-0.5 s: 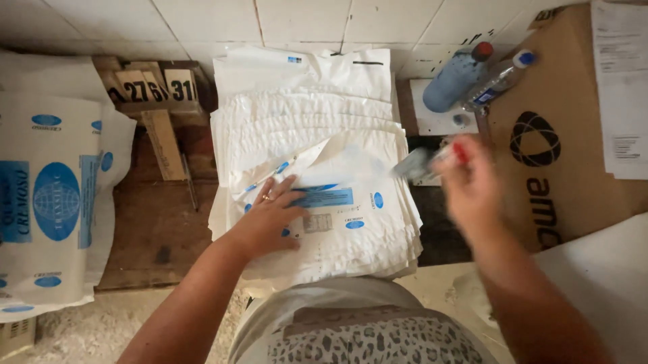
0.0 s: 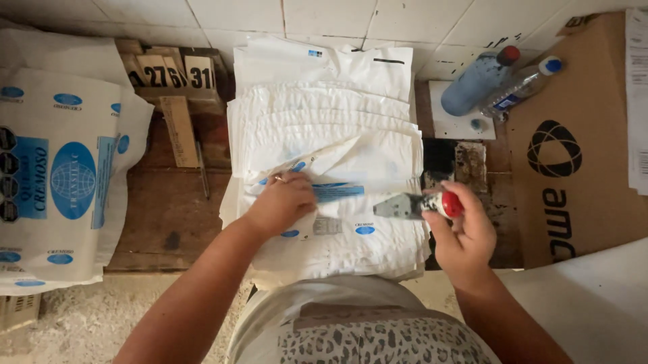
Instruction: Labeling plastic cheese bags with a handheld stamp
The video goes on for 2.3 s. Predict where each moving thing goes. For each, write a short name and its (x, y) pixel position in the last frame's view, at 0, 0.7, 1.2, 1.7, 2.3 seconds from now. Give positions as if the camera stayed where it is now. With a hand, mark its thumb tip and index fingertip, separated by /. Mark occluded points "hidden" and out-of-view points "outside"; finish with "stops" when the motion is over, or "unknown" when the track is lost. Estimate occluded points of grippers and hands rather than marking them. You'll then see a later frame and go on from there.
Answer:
handheld stamp with red knob: (417, 205) (395, 183) (466, 207) (378, 181) (401, 195)
white and blue plastic cheese bag: (326, 194) (323, 185) (327, 181) (328, 168) (334, 142)
left hand: (314, 209)/(313, 207) (294, 251)/(308, 228) (303, 218)/(301, 216) (344, 200)/(342, 194) (321, 189)/(329, 144)
right hand: (421, 210)/(441, 186) (407, 176)/(415, 159) (497, 203)/(502, 186) (398, 163)/(393, 160) (424, 183)/(420, 180)

